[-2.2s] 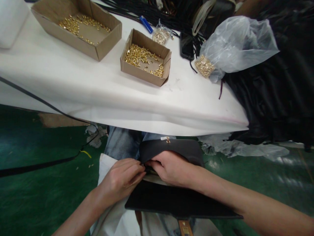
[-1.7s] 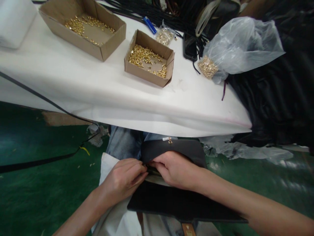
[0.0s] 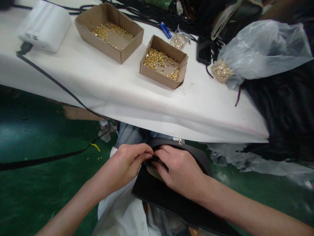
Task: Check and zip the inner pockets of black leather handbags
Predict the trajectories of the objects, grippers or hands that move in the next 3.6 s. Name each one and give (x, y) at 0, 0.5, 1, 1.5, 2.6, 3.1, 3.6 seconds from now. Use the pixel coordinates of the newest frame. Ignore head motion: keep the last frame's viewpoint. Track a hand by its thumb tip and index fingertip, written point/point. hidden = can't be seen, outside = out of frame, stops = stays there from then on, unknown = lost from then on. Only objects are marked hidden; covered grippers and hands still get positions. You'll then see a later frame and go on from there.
black leather handbag with gold clasp: (177, 186) (180, 185) (184, 191) (179, 195) (190, 184) (185, 176) (174, 168)
left hand: (148, 155)/(154, 160) (143, 151)/(149, 150) (144, 182)/(150, 168) (153, 169)/(155, 153) (194, 175)/(193, 173) (189, 159)/(191, 161) (196, 156)/(194, 162)
right hand: (157, 163)/(155, 161) (161, 159)/(160, 163) (160, 165)/(163, 173) (174, 188)/(163, 175) unknown

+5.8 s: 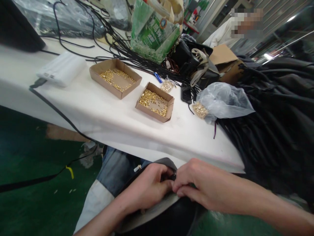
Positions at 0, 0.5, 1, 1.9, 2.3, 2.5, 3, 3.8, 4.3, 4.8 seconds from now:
black leather handbag with gold clasp: (157, 206) (157, 216) (156, 217) (151, 217) (151, 217) (152, 218) (154, 221) (153, 220) (154, 212) (151, 226)
left hand: (174, 187)/(178, 192) (174, 203)/(173, 191) (176, 198)/(174, 188) (169, 185)/(168, 183) (170, 185)/(170, 183) (170, 185)/(170, 183) (170, 183)/(174, 181) (169, 183)/(173, 182) (172, 185)/(175, 186) (173, 192)/(176, 191)
right hand: (184, 190)/(176, 202) (187, 185)/(177, 188) (188, 188)/(179, 190) (179, 182)/(174, 182) (177, 183)/(172, 188) (177, 183)/(174, 187) (180, 182)/(173, 185) (181, 182)/(174, 185) (178, 180)/(178, 186) (178, 187)/(177, 188)

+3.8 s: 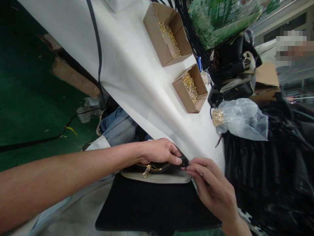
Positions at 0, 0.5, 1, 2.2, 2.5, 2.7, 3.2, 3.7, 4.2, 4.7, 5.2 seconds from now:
black leather handbag with gold clasp: (157, 189) (157, 183) (154, 193) (155, 184) (154, 183) (154, 181) (160, 185) (159, 183) (157, 177) (155, 174) (156, 173)
left hand: (183, 167)/(184, 168) (185, 169)/(185, 171) (184, 176)/(184, 175) (180, 175)/(181, 176) (181, 177)/(184, 181) (181, 175)/(184, 181) (183, 172)/(183, 177) (183, 169)/(187, 176) (184, 163)/(187, 170) (179, 161)/(186, 168) (180, 162)/(185, 168)
right hand: (194, 170)/(188, 170) (188, 168)/(186, 172) (189, 173)/(189, 174) (195, 178)/(184, 171) (203, 175)/(185, 168) (201, 170)/(185, 165) (194, 179)/(186, 163) (196, 172)/(189, 165) (194, 170)/(190, 165) (191, 168)/(190, 161) (192, 167)/(192, 165)

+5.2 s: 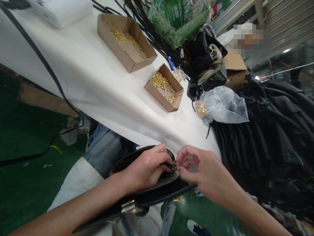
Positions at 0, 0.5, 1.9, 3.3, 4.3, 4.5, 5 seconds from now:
black leather handbag with gold clasp: (142, 186) (145, 192) (145, 197) (170, 183) (166, 189) (164, 193) (155, 200)
left hand: (167, 165)/(171, 172) (170, 167)/(173, 169) (173, 170)/(177, 176) (169, 167)/(177, 169) (173, 169)/(182, 177) (172, 171)/(179, 177) (172, 180)/(178, 183)
right hand: (179, 169)/(178, 166) (182, 169)/(173, 167) (184, 172)/(175, 170) (183, 178)/(178, 181) (190, 180)/(184, 184) (190, 183)/(184, 185) (190, 186)/(185, 196)

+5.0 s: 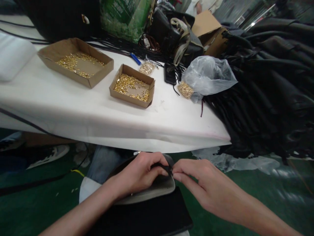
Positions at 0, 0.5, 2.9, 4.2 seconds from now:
black leather handbag with gold clasp: (147, 197) (145, 204) outside (147, 210)
left hand: (164, 172)/(169, 173) (167, 176)/(169, 178) outside/(137, 210) outside/(114, 227)
right hand: (178, 173)/(176, 184) (176, 185)/(171, 184) outside outside

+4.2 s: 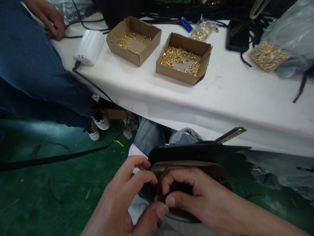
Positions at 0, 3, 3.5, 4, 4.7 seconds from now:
black leather handbag with gold clasp: (189, 187) hidden (186, 171) (186, 169) (185, 166)

